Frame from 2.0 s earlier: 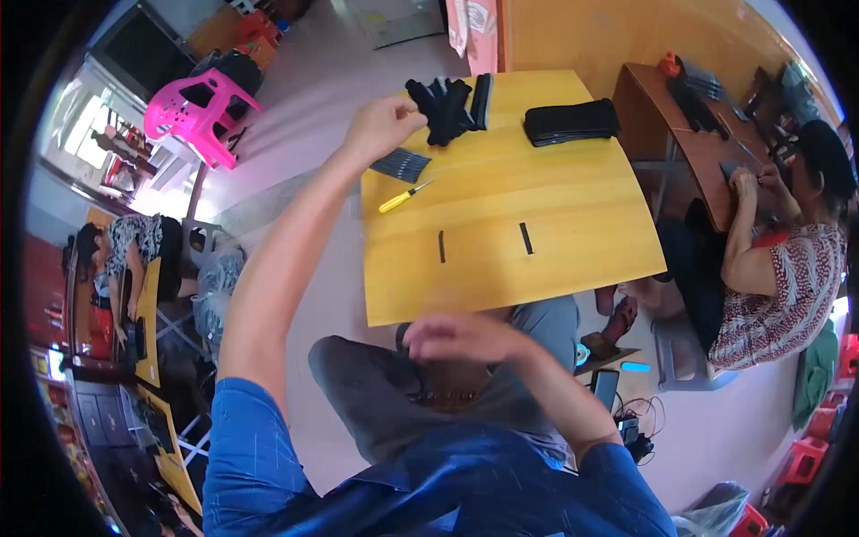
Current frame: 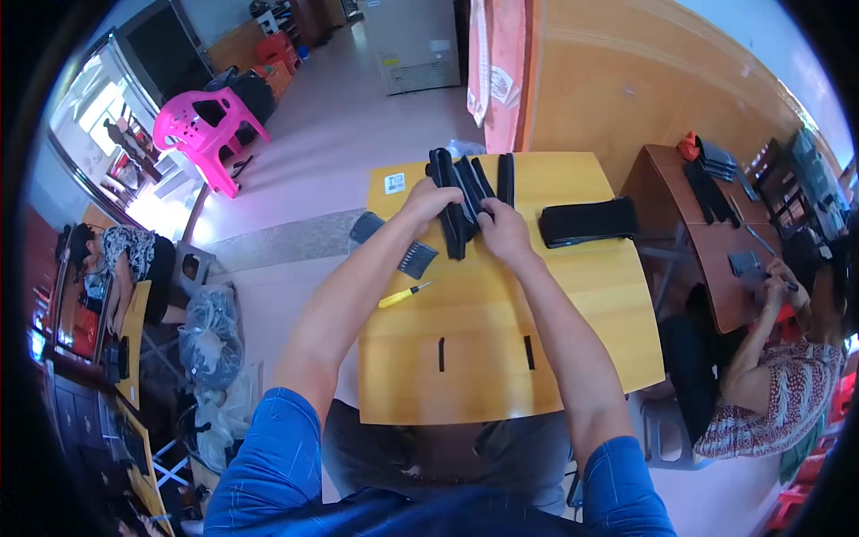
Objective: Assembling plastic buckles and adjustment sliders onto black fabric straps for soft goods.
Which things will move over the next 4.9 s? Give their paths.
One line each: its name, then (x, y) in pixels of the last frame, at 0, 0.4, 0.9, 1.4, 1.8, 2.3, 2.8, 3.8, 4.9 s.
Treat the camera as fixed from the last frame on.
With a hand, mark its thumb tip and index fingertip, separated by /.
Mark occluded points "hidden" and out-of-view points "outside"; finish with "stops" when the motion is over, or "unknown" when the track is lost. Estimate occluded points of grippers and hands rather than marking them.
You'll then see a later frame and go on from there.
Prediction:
bundle of dark fabric straps: (450, 204) (439, 210) (455, 197) (460, 184) (357, 369) (354, 523) outside (268, 475) (438, 297)
gray strap with white logo: hidden hidden hidden hidden hidden hidden hidden (404, 501) (497, 471)
left hand: (460, 195)/(460, 198) (455, 203)/(453, 197) (460, 200)/(457, 186) (428, 215)/(419, 174) (368, 388)/(368, 319) (366, 527)/(334, 474) (361, 533)/(333, 512) (224, 447)/(221, 432) (421, 296)/(404, 286)
right hand: (479, 219)/(477, 203) (456, 197)/(471, 220) (462, 191)/(480, 207) (462, 203)/(467, 204) (387, 307)/(382, 272) (375, 491)/(352, 467) (367, 515)/(360, 489) (519, 483)/(512, 493) (583, 466)/(563, 473)

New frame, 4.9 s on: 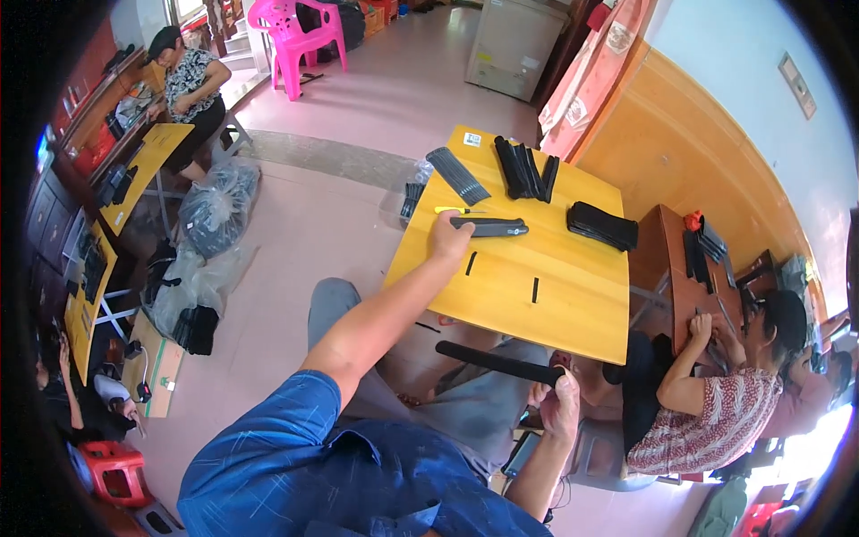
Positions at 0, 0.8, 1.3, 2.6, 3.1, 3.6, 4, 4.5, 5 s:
gray strap with white logo: (499, 362) (502, 346) (508, 306) (492, 288) (462, 359) (395, 356) (395, 356) hidden hidden
yellow-handled screwdriver: (455, 211) (457, 218) (370, 295) (422, 303) (435, 302) (338, 301) hidden hidden hidden
left hand: (469, 225)/(457, 213) (446, 225)/(446, 217) (364, 292)/(376, 298) (426, 309)/(426, 305) (439, 312)/(441, 301) (341, 312)/(342, 309) (382, 373)/(380, 370) (411, 405)/(409, 405) (408, 391)/(406, 393)
right hand: (568, 380)/(545, 391) (557, 366)/(536, 375) (542, 327)/(533, 332) (494, 298)/(500, 279) (479, 306)/(481, 295) (464, 348)/(461, 334) (487, 314)/(485, 301) (499, 336)/(494, 325) (501, 337)/(496, 325)

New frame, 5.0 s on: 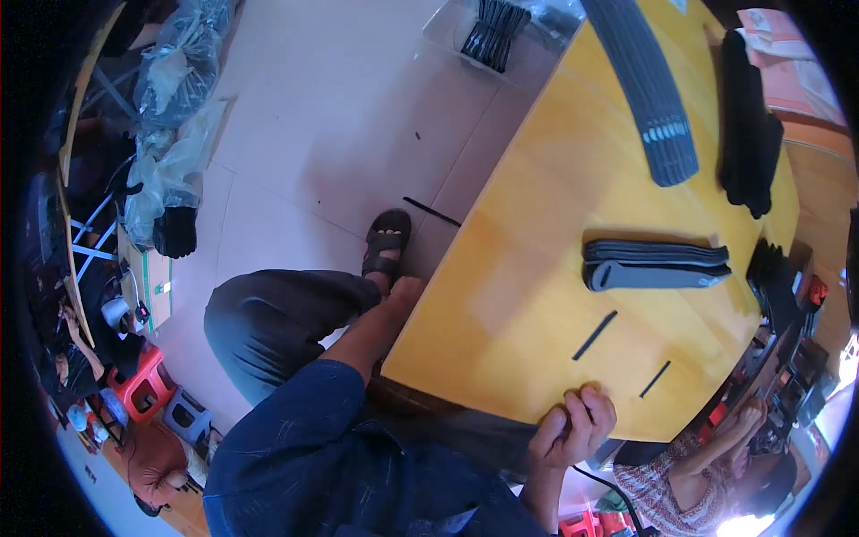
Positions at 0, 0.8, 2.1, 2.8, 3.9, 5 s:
gray strap with white logo: hidden (402, 424) (506, 383) stops
yellow-handled screwdriver: hidden hidden (457, 404) (477, 381) (484, 373) hidden
left hand: (429, 296)/(427, 294) (378, 407)/(374, 388) (421, 409)/(448, 394) (448, 393)/(474, 377) (453, 382)/(477, 366) (453, 380)/(478, 359)
right hand: (566, 410)/(569, 396) (429, 444)/(427, 427) (511, 372)/(517, 359) (503, 379)/(509, 369) (507, 368)/(515, 354) (504, 372)/(510, 363)

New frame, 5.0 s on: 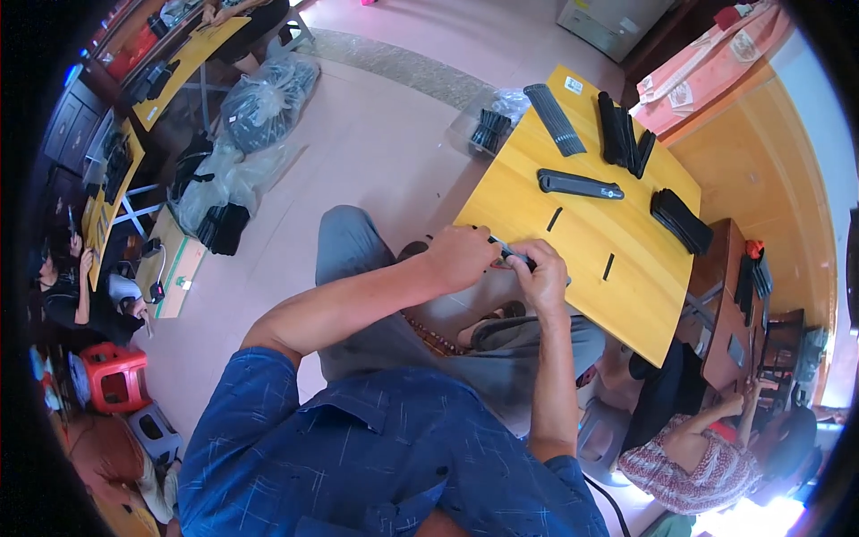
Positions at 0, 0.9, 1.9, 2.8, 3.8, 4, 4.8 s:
left hand: (482, 259)/(495, 249) (419, 212)/(431, 209) (476, 243)/(489, 238) (477, 243)/(489, 239) (468, 234)/(480, 225) (466, 230)/(478, 222) (461, 228)/(470, 217)
right hand: (511, 259)/(513, 253) (515, 263)/(516, 259) (511, 241)/(511, 236) stops

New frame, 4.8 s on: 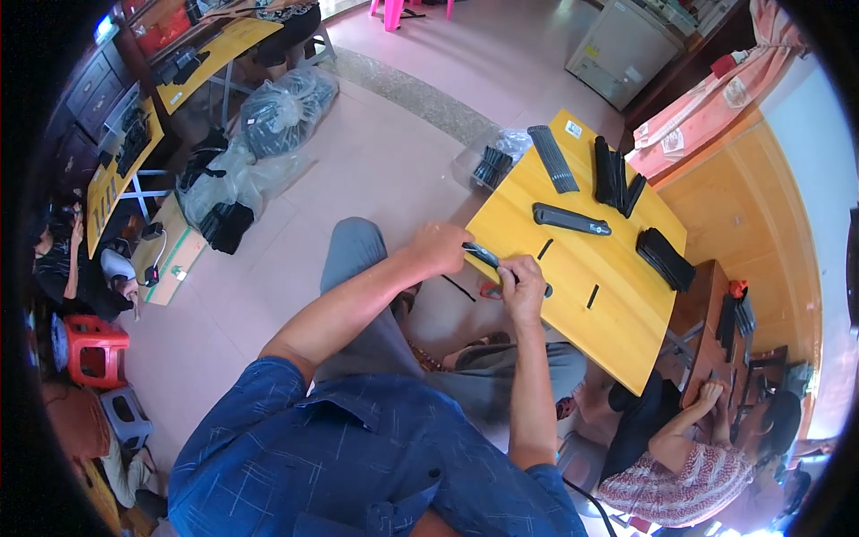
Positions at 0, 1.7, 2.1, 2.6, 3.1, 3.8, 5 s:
gray strap with white logo: (502, 266) (506, 269) (507, 273) (510, 271) (509, 270) (470, 281) (480, 390)
left hand: (458, 250)/(468, 242) (454, 248)/(471, 247) (447, 253)/(466, 243) (449, 244)/(466, 242) (449, 240)/(470, 239) (474, 266)/(456, 272) (497, 334)/(483, 336)
right hand: (503, 270)/(503, 266) (479, 252)/(482, 252) (480, 249)/(482, 250) (483, 247)/(484, 248) (485, 244)/(487, 246) (478, 270)/(480, 271) (492, 338)/(490, 338)

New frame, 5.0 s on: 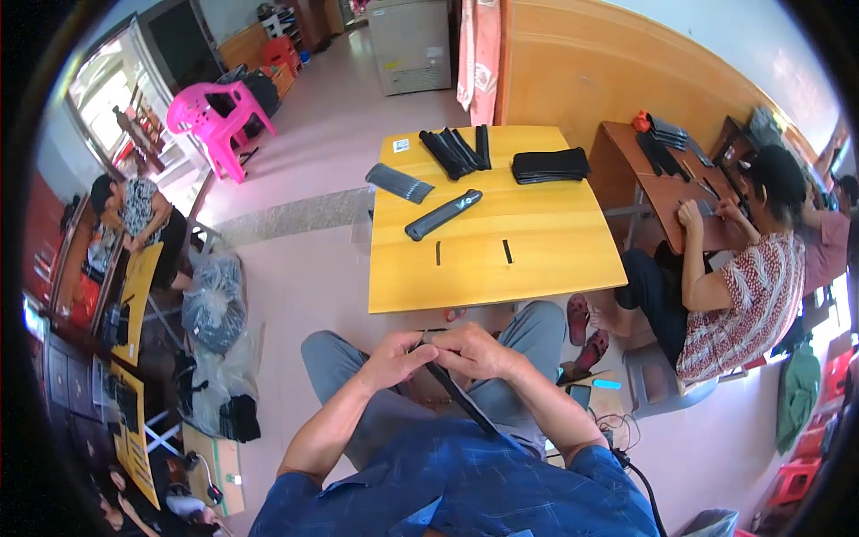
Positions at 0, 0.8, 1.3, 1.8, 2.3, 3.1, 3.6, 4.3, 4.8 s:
bundle of dark fabric straps: (443, 215) (443, 215) (443, 215) (443, 215) (443, 215) (442, 219) (462, 197) stops
gray strap with white logo: (463, 399) (453, 313) (365, 314) (395, 330) (413, 329) (410, 326) (416, 311) (437, 330) (435, 318)
black strap with buckle: hidden (561, 265) (570, 232) (559, 215) (556, 208) stops
yellow-handled screwdriver: hidden (379, 340) (306, 348) (334, 355) (349, 346) (345, 343) hidden hidden hidden
left hand: (436, 348)/(436, 357) (393, 327)/(395, 341) (316, 336)/(321, 348) (342, 340)/(347, 353) (360, 333)/(361, 346) (356, 331)/(359, 343) (367, 313)/(370, 324) (387, 331)/(390, 344) (386, 318)/(393, 333)
right hand: (433, 355)/(438, 355) (602, 241)/(588, 247) (608, 225)/(596, 232) (586, 217)/(590, 226) (544, 221)/(554, 210) (458, 228)/(448, 212) (445, 232)/(443, 216) outside (424, 329)/(416, 304)

